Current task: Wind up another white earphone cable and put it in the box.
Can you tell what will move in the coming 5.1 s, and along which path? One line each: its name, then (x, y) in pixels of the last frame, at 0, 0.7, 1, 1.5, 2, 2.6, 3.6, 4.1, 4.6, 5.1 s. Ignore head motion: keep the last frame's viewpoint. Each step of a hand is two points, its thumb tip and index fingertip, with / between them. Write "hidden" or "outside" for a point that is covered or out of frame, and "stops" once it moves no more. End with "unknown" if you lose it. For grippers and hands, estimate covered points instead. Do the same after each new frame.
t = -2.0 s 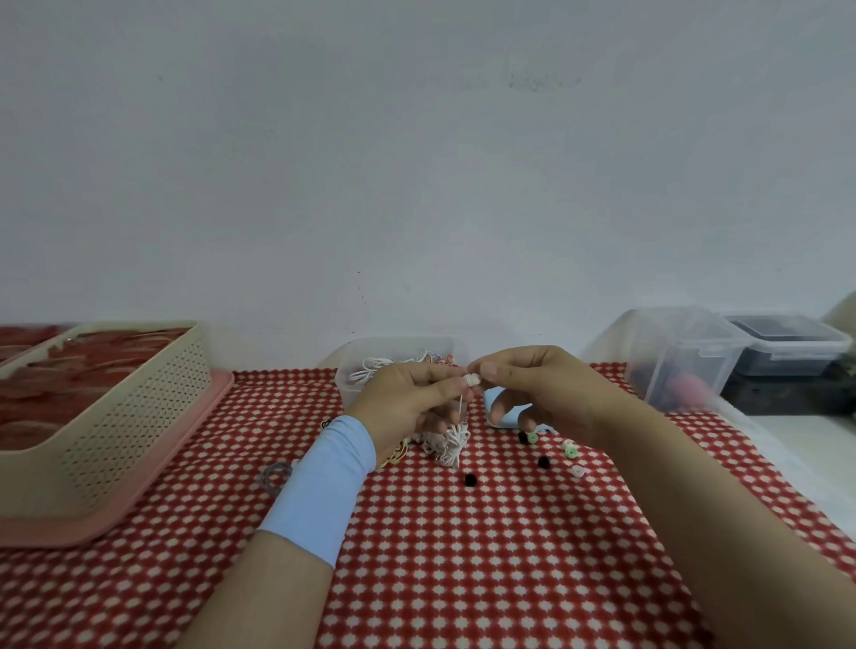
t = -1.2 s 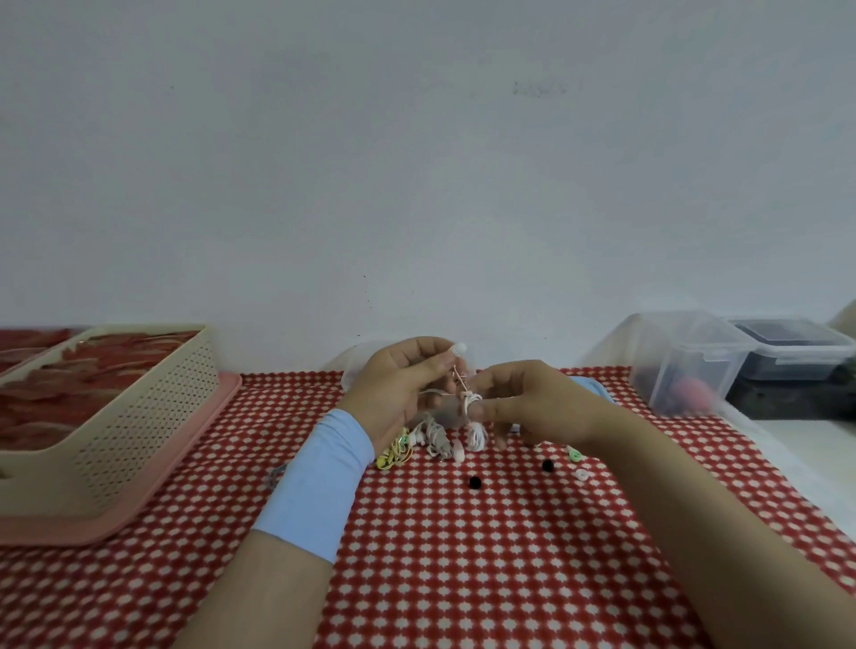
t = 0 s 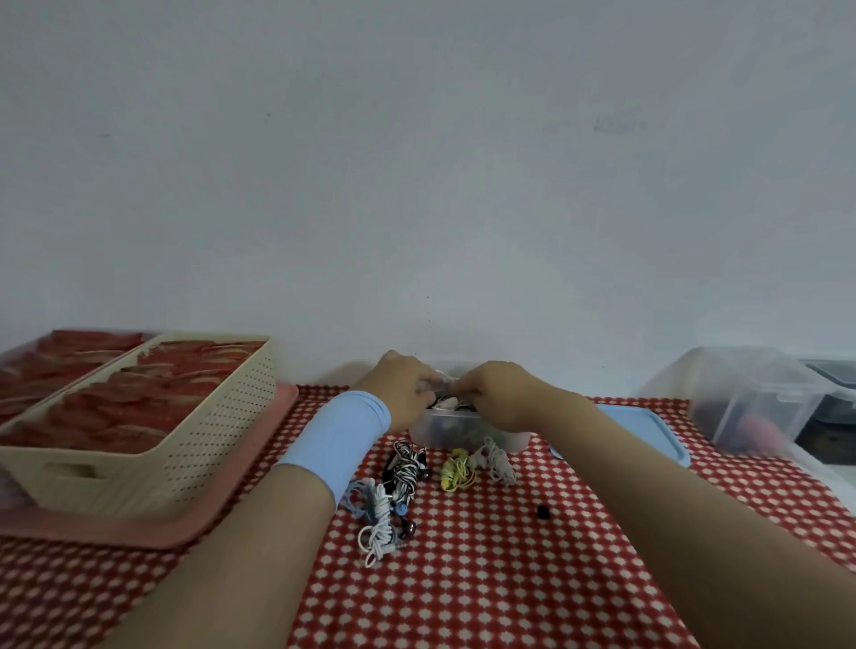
white earphones: (495, 462) (486, 456) (517, 435) (564, 508) (564, 508) (564, 508) (564, 508) (564, 508) (545, 497) (549, 501)
left hand: (431, 389)/(443, 376) (472, 424)/(484, 419) (531, 406)/(534, 399) (581, 448)/(579, 447) (610, 450)/(604, 465) (636, 480)/(642, 475) (588, 484)/(592, 475) (549, 464)/(554, 462) (550, 488)/(550, 473) (568, 504)/(570, 498)
right hand: (467, 393)/(443, 398) (483, 464)/(520, 467) (534, 421)/(538, 438) (630, 449)/(617, 437) (669, 430)/(672, 427) (653, 483)/(612, 462) (630, 469)/(618, 471) (584, 468)/(572, 466) (583, 459)/(574, 461) (581, 456)/(573, 454)

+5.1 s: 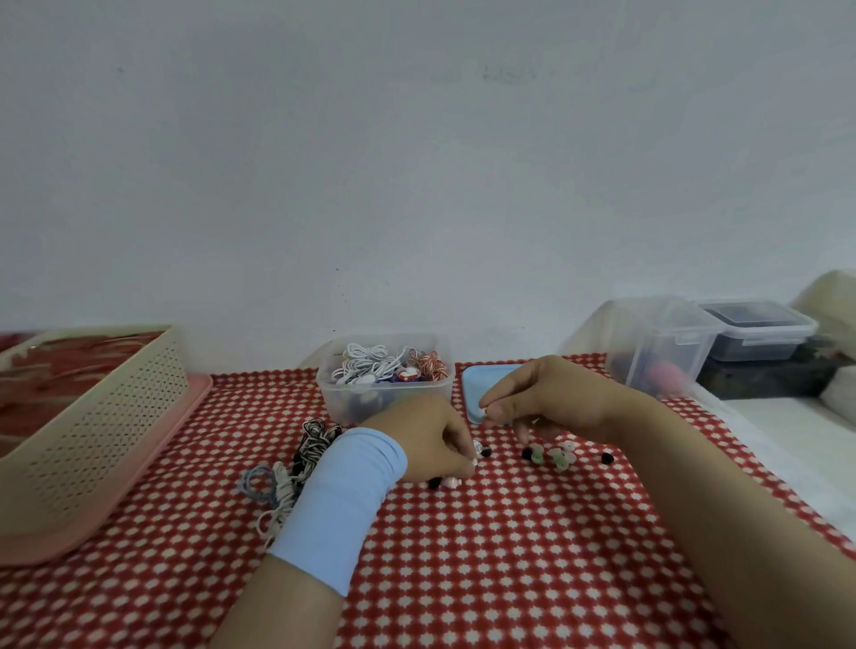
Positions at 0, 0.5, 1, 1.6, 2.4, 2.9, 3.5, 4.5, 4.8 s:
white earphones: (464, 463) (469, 432) (478, 429) (474, 446) (475, 443) (464, 447) (464, 454) stops
white ear tip: (483, 412) (488, 391) (483, 391) (479, 393) (478, 388) (469, 393) (468, 396) (473, 402) (474, 407)
left hand: (477, 463)/(481, 457) (465, 391)/(489, 398) (469, 393)/(480, 393) (465, 391)/(480, 402) (470, 395)/(485, 398) (462, 393)/(477, 406) (464, 398)/(475, 408) (466, 403)/(480, 403) (465, 408)/(479, 412)
right hand: (490, 415)/(483, 414) (494, 394)/(482, 394) (489, 398)/(475, 396) (482, 398)/(468, 398) (483, 396)/(469, 398) (475, 389)/(470, 389) (467, 402)/(464, 392) (476, 398)/(464, 396) (477, 407)/(463, 402)

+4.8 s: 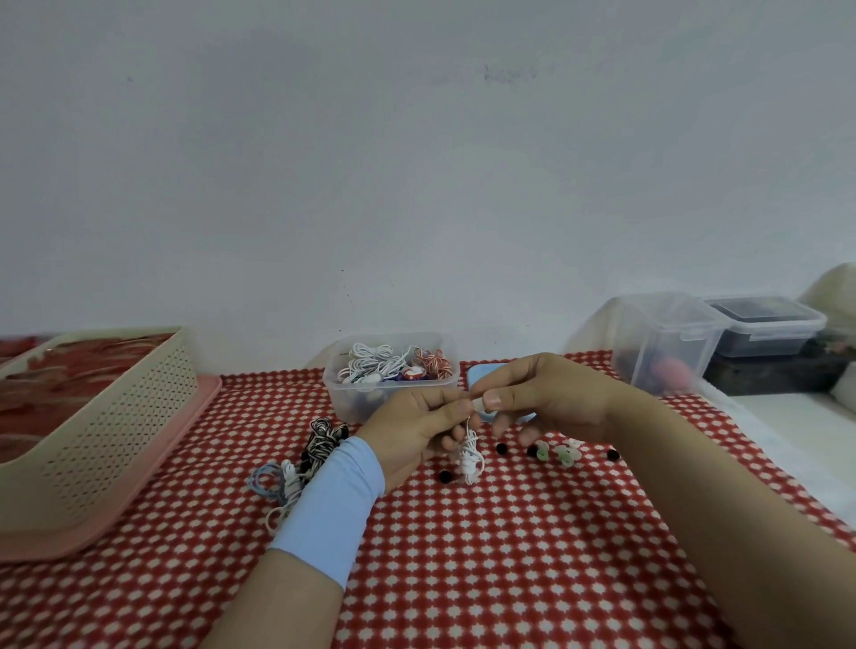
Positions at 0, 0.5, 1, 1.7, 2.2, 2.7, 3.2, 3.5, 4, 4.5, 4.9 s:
white earphones: (469, 456) (471, 461) (473, 445) (479, 437) (478, 436) (479, 434) (481, 432) (478, 423) (486, 414) (483, 411) (483, 427)
white ear tip: hidden hidden hidden hidden hidden (492, 409) (489, 398) (486, 378) (480, 378) (481, 373) (479, 382)
left hand: (470, 405)/(483, 410) (475, 413)/(487, 414) (474, 405)/(477, 397) (453, 434)/(474, 421) (454, 436)/(474, 412) (453, 416)/(481, 404) (467, 400)/(475, 395) (473, 385)/(483, 379) stops
right hand: (482, 404)/(468, 400) (484, 410)/(475, 409) (481, 393)/(476, 395) (504, 409)/(506, 413) (534, 452)/(520, 445) (502, 408)/(493, 409) (493, 403)/(491, 396) (489, 383)/(486, 383) (486, 381)/(478, 384) (488, 374)/(478, 374) (487, 387)/(470, 384)

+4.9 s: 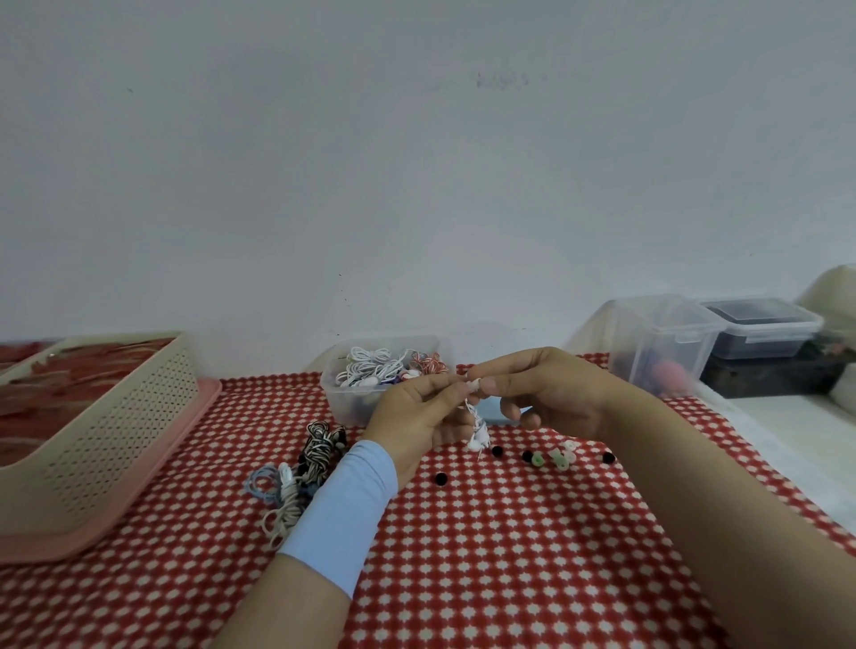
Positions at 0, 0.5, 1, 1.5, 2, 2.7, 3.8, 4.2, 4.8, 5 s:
white earphones: (477, 430) (473, 438) (469, 443) (469, 446) (465, 440) (462, 433) (464, 445) (462, 436) (455, 375) (424, 349)
white ear tip: (473, 385) (474, 390) (474, 392) (469, 398) (465, 389) (467, 385) (466, 398) (452, 374) (430, 338) (394, 324)
left hand: (470, 387)/(479, 383) (466, 392)/(475, 390) (465, 395)/(474, 395) (465, 399)/(476, 400) (457, 393)/(466, 391) (463, 390)/(465, 388) (463, 400)/(471, 397) (457, 390)/(460, 389) (427, 342)/(434, 338) (386, 331)/(392, 320)
right hand: (481, 390)/(465, 387) (483, 394)/(465, 392) (480, 391)/(468, 394) (472, 397)/(462, 402) (467, 394)/(459, 382) (473, 378)/(456, 375) (467, 397)/(455, 397) (463, 390)/(456, 380) (446, 392)/(444, 387) (426, 361)/(424, 358)

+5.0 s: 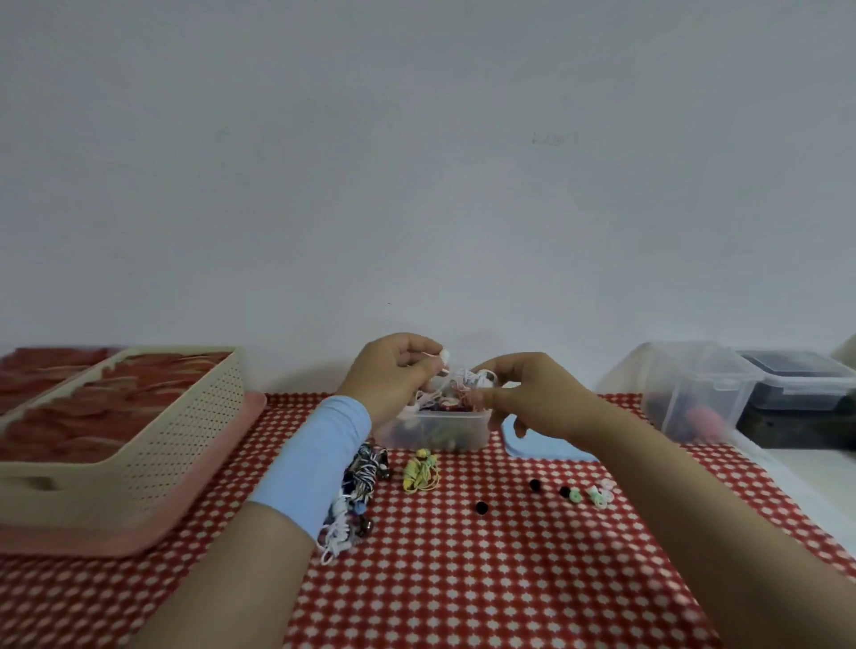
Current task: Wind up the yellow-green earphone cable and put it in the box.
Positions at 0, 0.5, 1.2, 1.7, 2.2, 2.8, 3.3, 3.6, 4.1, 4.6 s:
white earphones: (468, 379) (406, 384) stops
yellow-green earphones: (421, 471) (421, 471) (421, 471) (452, 451) (493, 444) (497, 455) (500, 464) (484, 482) (488, 484) (492, 487)
green ear tip: (575, 496) (575, 496) (575, 496) (575, 496) (575, 496) (547, 468) (525, 445) (512, 432) (516, 435) (521, 444)
left hand: (437, 360)/(443, 350) (386, 381)/(388, 371) (389, 411)/(395, 417) (445, 452)/(443, 426) (494, 446)/(499, 427) (517, 466)/(515, 452) (507, 443)/(515, 446) (500, 433)/(510, 428) (505, 434)/(515, 429) (514, 445)/(527, 440)
right hand: (472, 391)/(469, 388) (407, 383)/(415, 360) (394, 438)/(398, 444) (448, 465)/(432, 446) (527, 465)/(505, 433) (575, 511)/(571, 498) (550, 444)/(529, 446) (528, 433)/(518, 428) (525, 438)/(510, 436) (522, 444)/(509, 447)

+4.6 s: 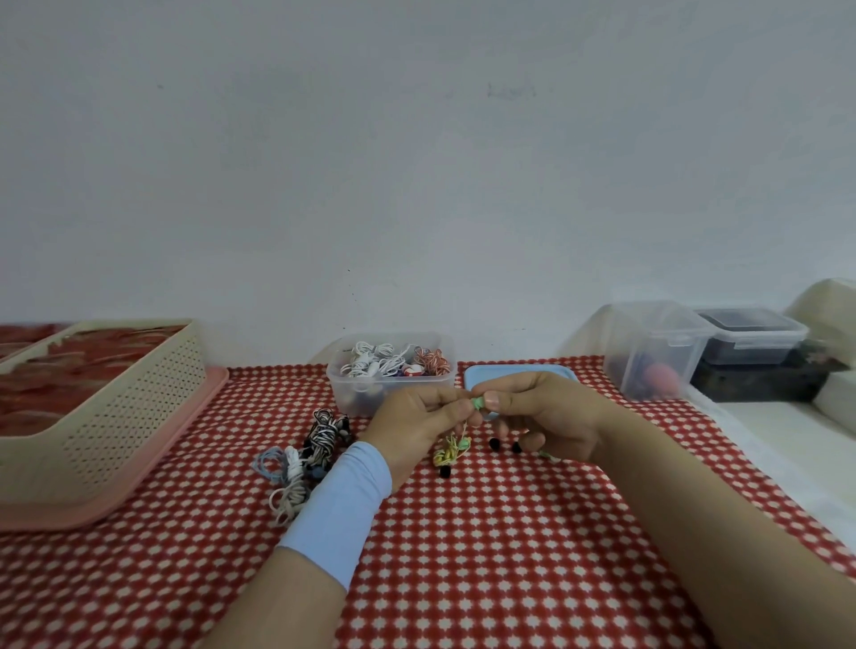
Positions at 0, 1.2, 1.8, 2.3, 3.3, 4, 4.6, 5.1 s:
yellow-green earphones: (451, 447) (457, 452) (461, 456) (460, 453) (461, 456) (459, 452) (461, 453) (466, 458)
right hand: (479, 403)/(465, 406) (484, 404)/(467, 408) (483, 406)/(466, 406) (489, 394)/(476, 388) (489, 419)/(481, 421) (480, 402)/(475, 396) (482, 403)/(474, 386) (485, 409)/(475, 401)

